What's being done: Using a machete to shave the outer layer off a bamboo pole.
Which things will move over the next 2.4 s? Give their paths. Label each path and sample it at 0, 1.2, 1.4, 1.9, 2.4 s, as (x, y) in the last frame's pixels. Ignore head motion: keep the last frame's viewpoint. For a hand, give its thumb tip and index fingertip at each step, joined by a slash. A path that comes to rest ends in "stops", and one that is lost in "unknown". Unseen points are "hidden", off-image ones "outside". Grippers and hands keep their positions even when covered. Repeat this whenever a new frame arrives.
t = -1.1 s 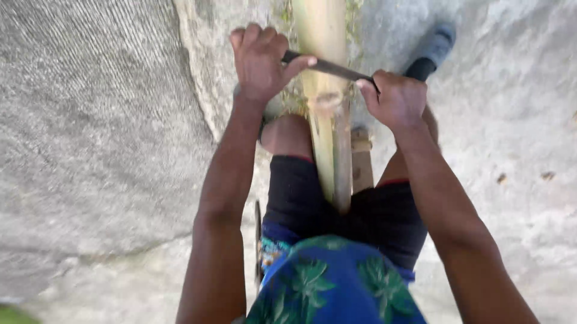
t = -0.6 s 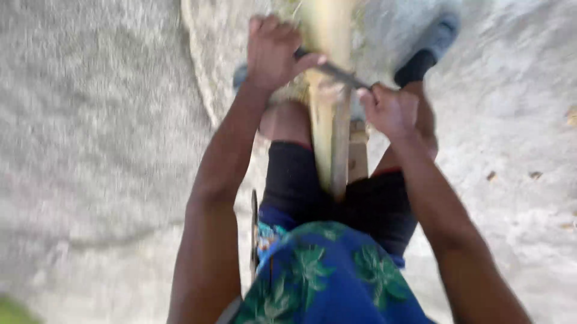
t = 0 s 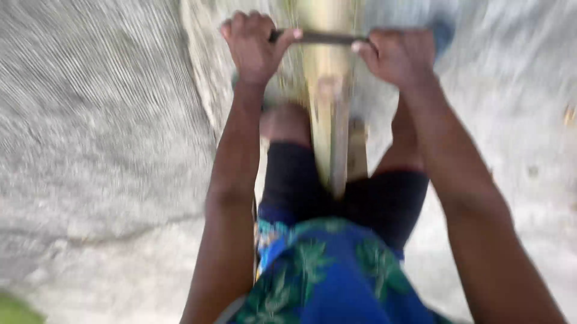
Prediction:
machete: (325, 38) (359, 12) (314, 52) (337, 15) (310, 45)
bamboo pole: (329, 86) (323, 80) (324, 79) (320, 71) (317, 72)
left hand: (303, 49)/(272, 51) (346, 147)/(310, 133) (346, 147)/(309, 136) (342, 147)/(308, 133) (335, 141)/(308, 126)
right hand: (354, 61)/(378, 68) (372, 51)/(385, 59) (358, 68)/(376, 71) (359, 49)/(373, 64) (351, 75)/(362, 82)

